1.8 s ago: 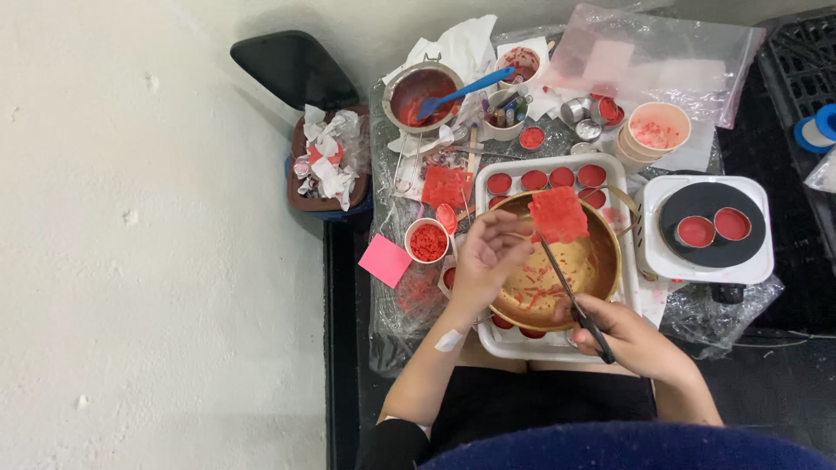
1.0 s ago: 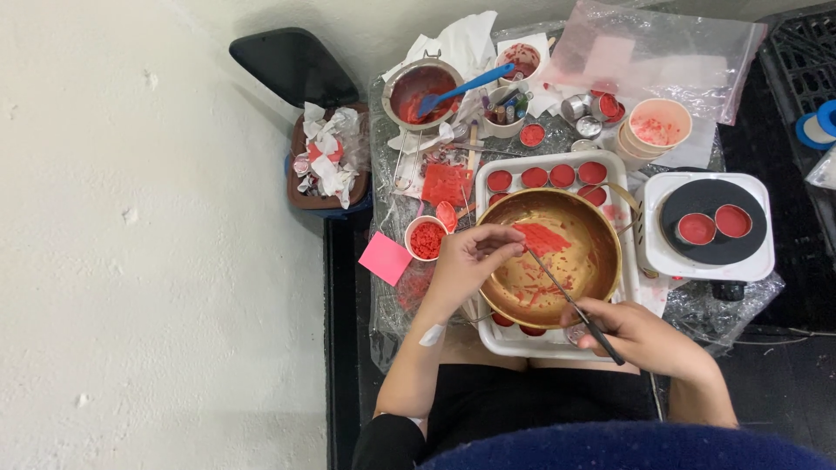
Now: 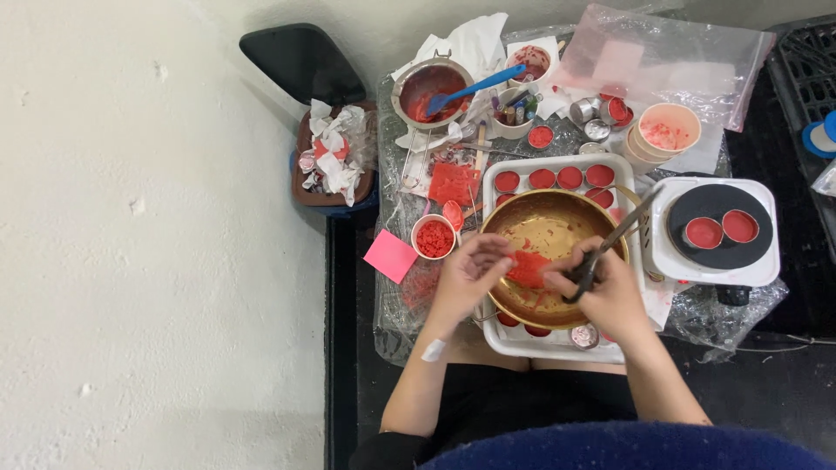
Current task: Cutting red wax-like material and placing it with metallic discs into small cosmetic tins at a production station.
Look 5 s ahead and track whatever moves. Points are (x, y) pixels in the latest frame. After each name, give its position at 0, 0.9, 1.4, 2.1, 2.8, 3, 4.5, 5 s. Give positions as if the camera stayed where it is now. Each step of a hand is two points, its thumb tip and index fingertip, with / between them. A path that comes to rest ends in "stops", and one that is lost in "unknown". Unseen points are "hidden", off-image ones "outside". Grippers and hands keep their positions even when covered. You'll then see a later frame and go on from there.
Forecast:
black-handled scissors: (606, 245) (585, 240) (588, 238) (537, 242) (495, 181) (484, 191) (512, 178) (512, 178)
small paper cup of red wax bits: (434, 236) (434, 236) (433, 234) (428, 257) (415, 236) (400, 221) (401, 208) (401, 208)
gold metal pan: (555, 258) (555, 258) (555, 258) (555, 258) (555, 258) (555, 258) (547, 285) (551, 250)
pink-handled needle tool: hidden hidden hidden hidden hidden hidden (618, 251) (626, 233)
left hand: (510, 265)/(508, 243) (517, 272)/(516, 262) (431, 238)/(427, 226) (445, 276)/(416, 235) (438, 252)/(393, 218) (424, 232)/(379, 203) (486, 290)/(475, 233) (484, 225)/(488, 203)
right hand: (553, 278)/(575, 263) (540, 271)/(558, 254) (564, 265)/(576, 230) (580, 256)/(563, 220) (527, 164)/(521, 154) (516, 172)/(509, 167) (601, 253)/(591, 244) (609, 230)/(599, 217)

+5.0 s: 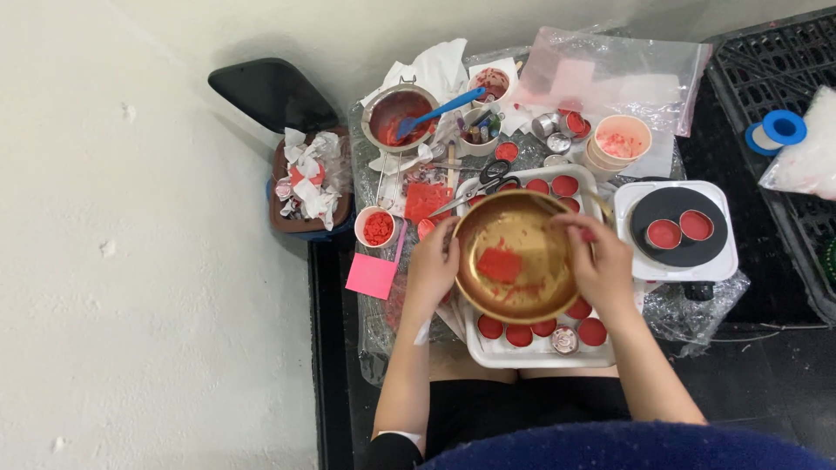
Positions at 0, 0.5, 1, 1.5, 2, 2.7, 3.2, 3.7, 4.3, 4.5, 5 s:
square red wax sheet: (499, 265) (499, 265) (499, 265) (517, 269) (498, 259) (496, 262) (430, 225) (452, 196) stops
gold metal pan: (519, 256) (503, 224) (516, 242) (534, 257) stops
pink-handled needle tool: (584, 235) (587, 244) (596, 254) (603, 278) (593, 283) (562, 269) (572, 260) (717, 283) (738, 266) (735, 266) (775, 264)
small round metal tin: (664, 235) (664, 235) (664, 235) (664, 235) (664, 235) (664, 235) (664, 235) (664, 235) (664, 235) (666, 233) (682, 233)
left hand: (455, 238)/(457, 217) (437, 224)/(433, 207) (450, 243)/(448, 223) (511, 283)/(517, 246) (503, 262)/(497, 249) (502, 264)/(495, 248) (432, 229)/(425, 221) (465, 304)/(448, 267) (461, 299)/(454, 271) (459, 298)/(455, 268) (461, 296)/(459, 267)
right hand: (569, 234)/(559, 222) (579, 241)/(566, 233) (584, 250)/(574, 242) (593, 272)/(585, 261) (579, 277)/(571, 267) (529, 273)/(544, 273) (547, 264)/(561, 264) (696, 260)/(680, 255) (722, 252)/(717, 252) (722, 254)/(717, 253) (762, 250)/(758, 249)

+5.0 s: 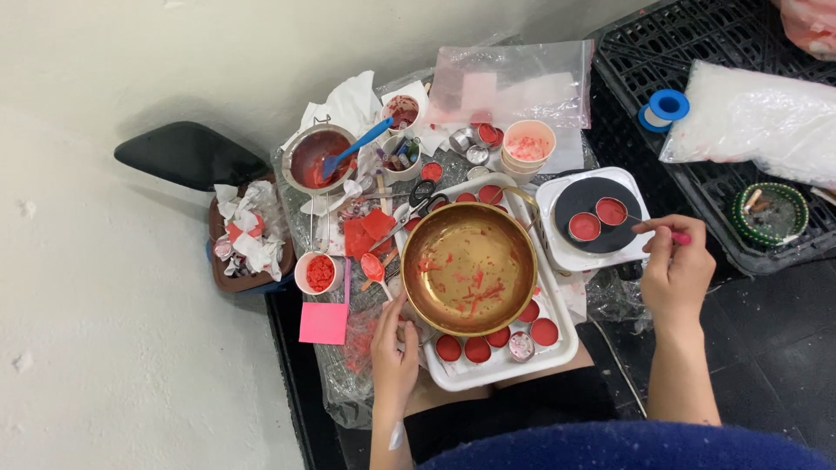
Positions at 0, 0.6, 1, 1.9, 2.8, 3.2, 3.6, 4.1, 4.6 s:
pink-handled needle tool: (677, 236) (665, 241) (666, 238) (681, 244) (681, 261) (660, 262) stops
right hand: (663, 226)/(661, 226) (652, 228)/(649, 227) (651, 228)/(648, 227) (664, 230)/(658, 233) (665, 245)/(657, 248) (641, 247)/(636, 248) stops

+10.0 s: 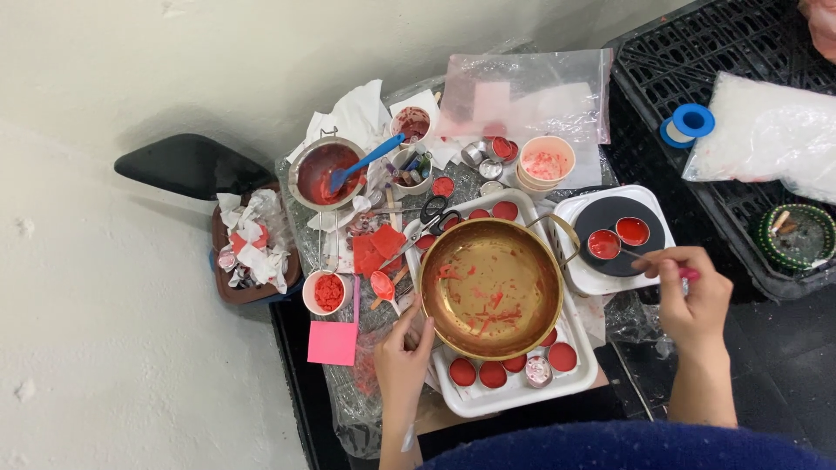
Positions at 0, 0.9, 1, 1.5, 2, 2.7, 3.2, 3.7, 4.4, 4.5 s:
pink-handled needle tool: (684, 272) (698, 263) (702, 262) (700, 264) (708, 258) (558, 302) (510, 324) (517, 323) (491, 327) (469, 322)
left hand: (432, 323)/(418, 295) (430, 323)/(416, 295) (431, 322)/(416, 295) (431, 323)/(416, 296) (430, 323)/(417, 296) (385, 335)/(376, 316) (381, 313)/(368, 299) (357, 326)/(351, 323) (490, 340)/(478, 323) (482, 326)/(471, 303)
right hand: (663, 257)/(655, 257) (682, 245)/(674, 251) (684, 243)/(677, 250) (682, 245)/(676, 251) (692, 241)/(684, 250) (541, 297)/(534, 292) (497, 320)/(492, 314) (502, 321)/(490, 314) (507, 297)/(494, 293) (508, 294)/(495, 290)

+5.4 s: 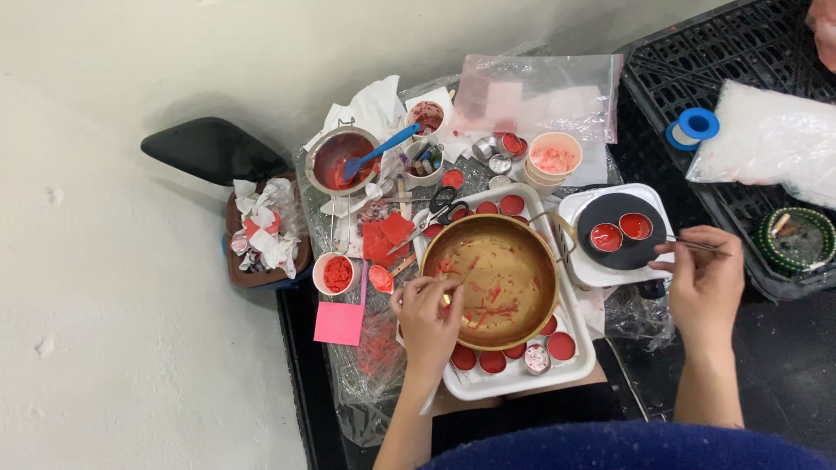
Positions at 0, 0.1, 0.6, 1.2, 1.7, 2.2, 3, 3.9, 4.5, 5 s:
pink-handled needle tool: (448, 296) (444, 298) (431, 309) (436, 310) (438, 311) (433, 313) (431, 310) (428, 312) stops
metal tweezers: (695, 244) (685, 240) (676, 237) (687, 247) (546, 276) (537, 253) (528, 263) (531, 258) (527, 246) hidden
small round metal tin: (636, 226) (636, 226) (636, 226) (647, 229) (506, 266) (492, 256) (490, 259) (496, 252) (488, 240) (470, 157)
left hand: (460, 292)/(456, 287) (458, 293)/(453, 288) (445, 296)/(439, 292) (452, 296)/(446, 291) (454, 295)/(448, 293) (447, 294)/(441, 294) (439, 292)/(436, 290) stops
right hand: (676, 246)/(688, 235) (678, 243)/(686, 237) (660, 241)/(671, 232) (668, 246)/(680, 245) (539, 281)/(547, 273) (537, 255)/(543, 252) (539, 259)/(535, 263) (543, 252)/(537, 259) (537, 246)/(543, 245) (477, 160)/(483, 151)

